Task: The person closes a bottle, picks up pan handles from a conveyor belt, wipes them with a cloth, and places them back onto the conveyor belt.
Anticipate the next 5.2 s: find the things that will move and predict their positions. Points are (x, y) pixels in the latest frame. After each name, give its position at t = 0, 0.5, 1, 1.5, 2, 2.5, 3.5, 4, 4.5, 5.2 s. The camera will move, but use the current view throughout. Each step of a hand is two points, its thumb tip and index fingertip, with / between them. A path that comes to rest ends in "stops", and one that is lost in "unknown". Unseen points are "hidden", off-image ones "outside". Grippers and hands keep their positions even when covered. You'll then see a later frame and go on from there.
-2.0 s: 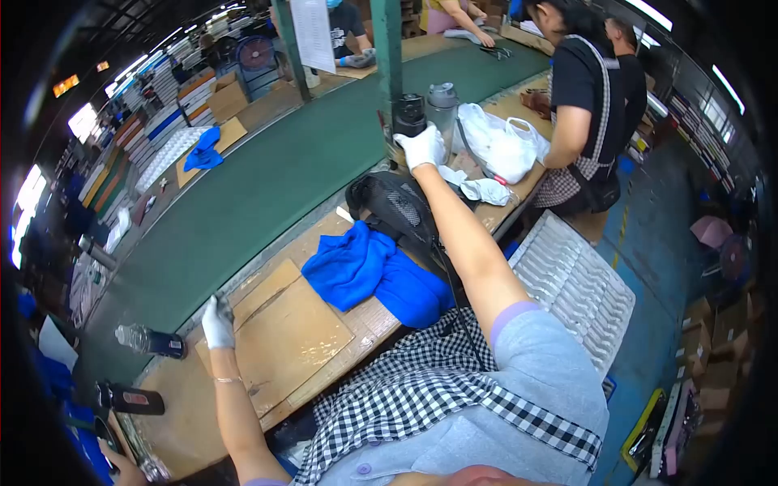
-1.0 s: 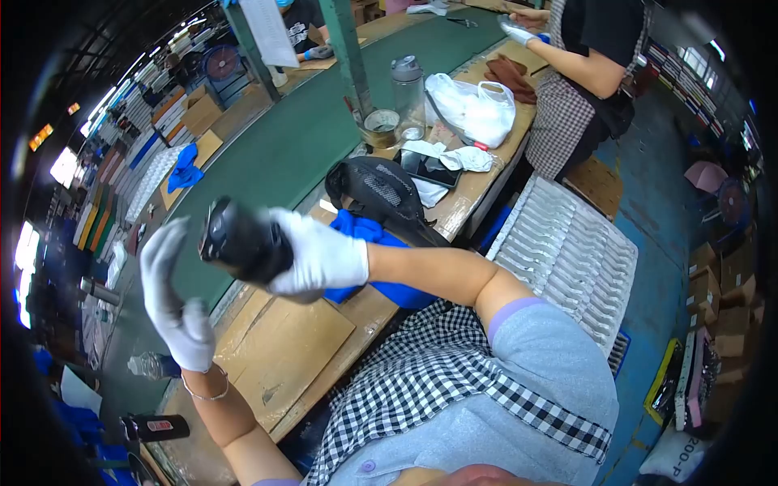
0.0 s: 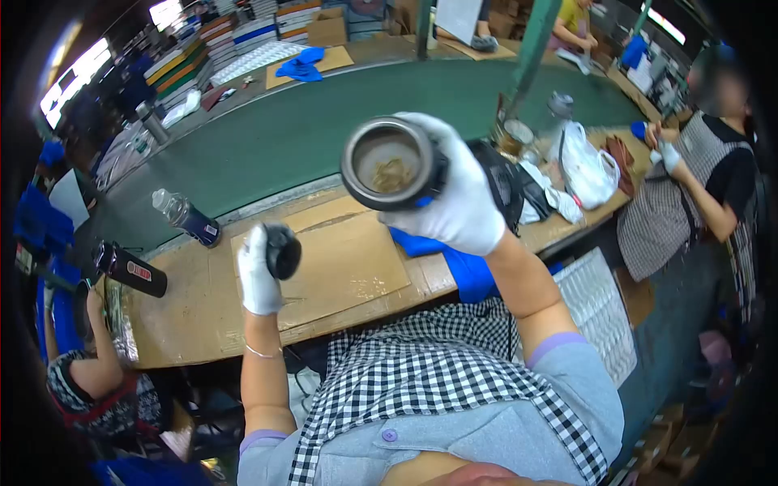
black-to-grey gradient drinking bottle: (407, 173) (409, 161) (130, 350) hidden hidden (546, 253) (379, 298) (389, 310) (407, 275) (418, 294)
black bottle lid: (282, 252) (307, 300) (307, 299) (307, 300) (307, 301) (303, 300) (371, 261) (384, 264) (406, 231) (424, 258)
left hand: (258, 225)/(284, 231) (290, 278)/(308, 278) (293, 279)/(310, 279) (293, 280)/(311, 280) (294, 280)/(311, 280) (283, 277)/(303, 279) (385, 266)/(397, 242) (397, 272)/(408, 251) (426, 246)/(415, 203) (444, 280)/(430, 234)
right hand: (383, 217)/(402, 117) (370, 228)/outside unknown

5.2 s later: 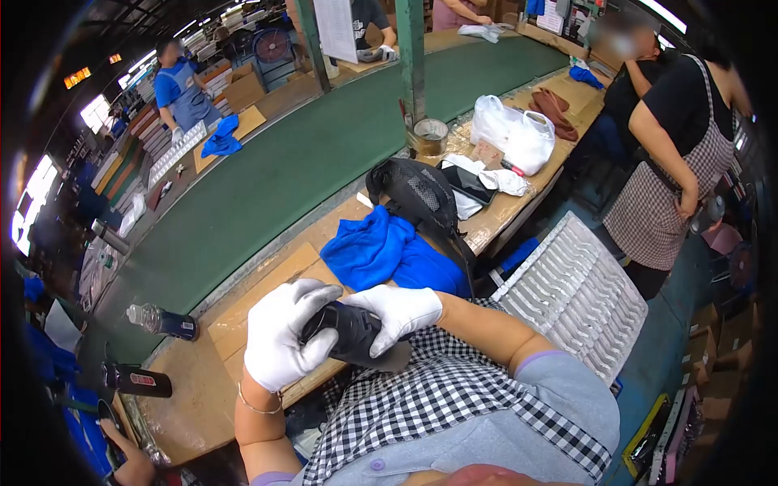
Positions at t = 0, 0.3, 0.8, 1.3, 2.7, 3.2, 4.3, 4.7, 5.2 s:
black-to-grey gradient drinking bottle: (365, 339) (376, 350) (417, 234) (438, 90) (427, 126) stops
black bottle lid: (321, 327) (336, 338) (422, 182) (447, 51) (429, 101) stops
blue cloth: (389, 255) (389, 255) (389, 255) (389, 255) (393, 251) (341, 300) (351, 289) stops
left hand: (347, 339)/(334, 295) (348, 346)/(347, 307) (277, 317)/(280, 292) (278, 386)/(274, 379) (264, 387)/(262, 378) (253, 380)/(250, 370) (231, 379)/(218, 374) stops
right hand: (374, 365)/(335, 323) (391, 371)/(338, 332) (436, 259)/(409, 206) (427, 83)/(447, 66) (344, 253)/(347, 236) (338, 263)/(330, 258) (351, 342)/(350, 336) (345, 318)/(344, 320) (313, 305)/(313, 312)

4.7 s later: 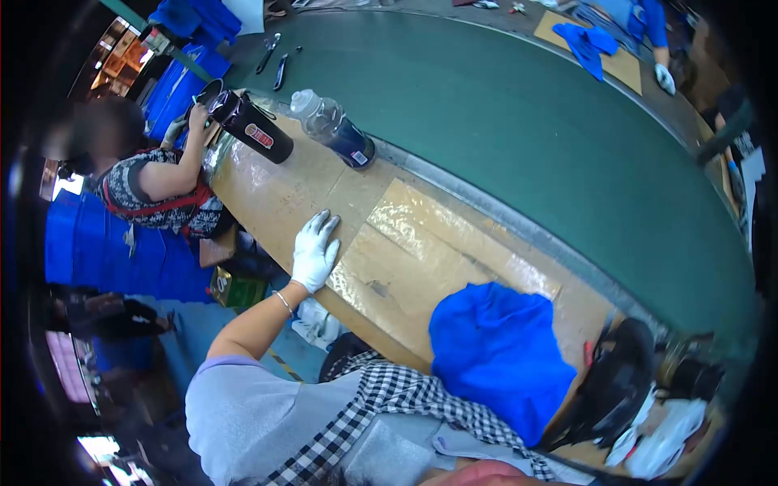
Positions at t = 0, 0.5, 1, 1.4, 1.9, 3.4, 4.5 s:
left hand: (338, 244)/(336, 219) (337, 244)/(337, 220) (329, 242)/(330, 228) (324, 238)/(329, 228) (321, 245)/(324, 237) (331, 253)/(337, 246) (334, 247)/(340, 238)
right hand: (472, 304)/(470, 298) (473, 278)/(466, 275) (426, 394)/(420, 381) (416, 440)/(419, 427) (518, 366)/(537, 362) (516, 371)/(540, 363) (513, 374)/(530, 369)

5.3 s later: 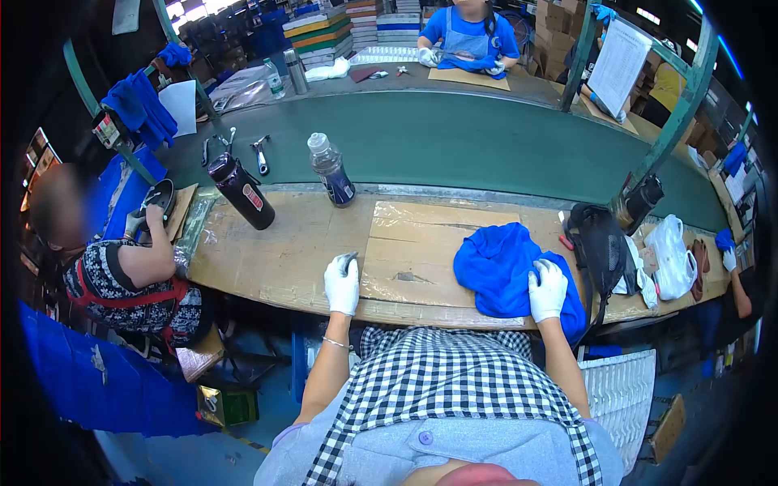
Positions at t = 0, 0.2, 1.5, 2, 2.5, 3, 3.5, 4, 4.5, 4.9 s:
left hand: (353, 262)/(356, 256) (355, 262)/(356, 258) (357, 270)/(360, 264) (356, 269)/(359, 263) (349, 269)/(352, 261) (348, 269)/(351, 261) (348, 270)/(351, 262) (345, 270)/(346, 263) (351, 208)/(306, 196) (352, 188)/(332, 180)
right hand: (532, 276)/(538, 265) (534, 275)/(539, 265) (540, 275)/(537, 264) (539, 275)/(537, 265) (539, 275)/(538, 265) (539, 276)/(538, 265) (538, 276)/(537, 264) (537, 274)/(536, 262) (484, 291)/(494, 250) (485, 288)/(486, 262)

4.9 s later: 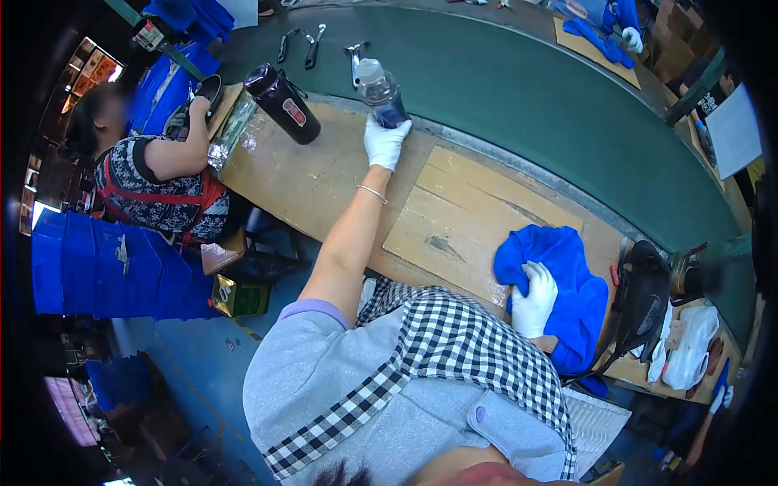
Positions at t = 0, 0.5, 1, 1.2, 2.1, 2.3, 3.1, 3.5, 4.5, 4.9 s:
blue cloth: (553, 286) (654, 292) (538, 258) (539, 255) (652, 237) (567, 249) (569, 249) (568, 248) (571, 213) (513, 180)
clear plastic bottle with dark blue label: (383, 97) (320, 102) (328, 104) stops
left hand: (412, 123)/(391, 109) (353, 116)/(333, 111) (458, 265)/(464, 228) (461, 275)/(471, 236) (448, 215)/(446, 196) (434, 146)/(440, 143) (429, 118)/(440, 111) (434, 128)/(443, 125) (553, 165)/(557, 159) (478, 101)/(486, 115)
right hand: (516, 287)/(528, 263) (698, 298)/(701, 269) (513, 279)/(532, 242) (514, 264)/(527, 232) (678, 212)/(674, 195) (570, 215)/(580, 204) (550, 229)/(564, 217) (551, 228)/(564, 216) (606, 192)/(581, 178) (531, 254)/(555, 236)

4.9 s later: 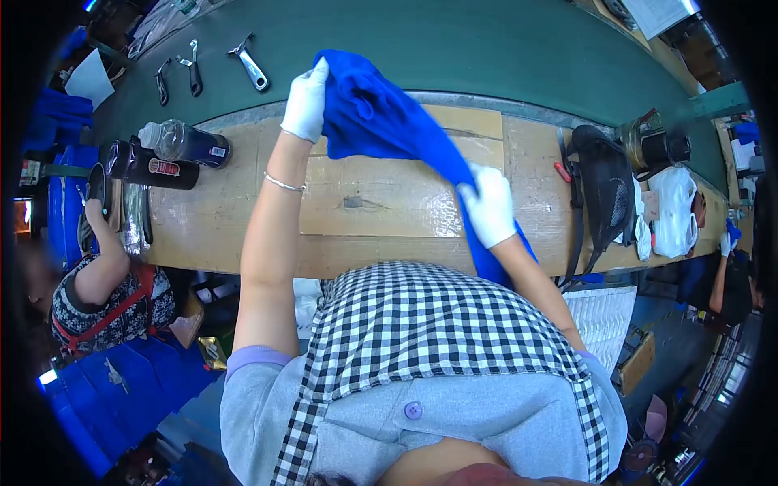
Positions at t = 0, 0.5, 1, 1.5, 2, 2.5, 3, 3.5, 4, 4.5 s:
blue cloth: (401, 124) (455, 162) (456, 177) (428, 171) (446, 179) (471, 184) (525, 191) stops
silver and black pan handle: (250, 64) (250, 64) (250, 64) (250, 64) (250, 64) (250, 64) (269, 49) (300, 27) (311, 7) (374, 69)
left hand: (326, 58)/(343, 68) (336, 139)/(348, 144) (371, 186)/(370, 160) (345, 167)/(351, 161) (386, 166)/(371, 135) (371, 137)/(381, 127) (310, 63)/(277, 61) (322, 45)/(328, 55) (328, 28)/(320, 47) (384, 100)/(365, 103)
right hand: (457, 190)/(477, 161) (545, 169)/(539, 154) (409, 199)/(402, 167) (417, 180)/(413, 181) (421, 162)/(424, 135) (432, 151)/(429, 126) (470, 171)/(475, 148) stops

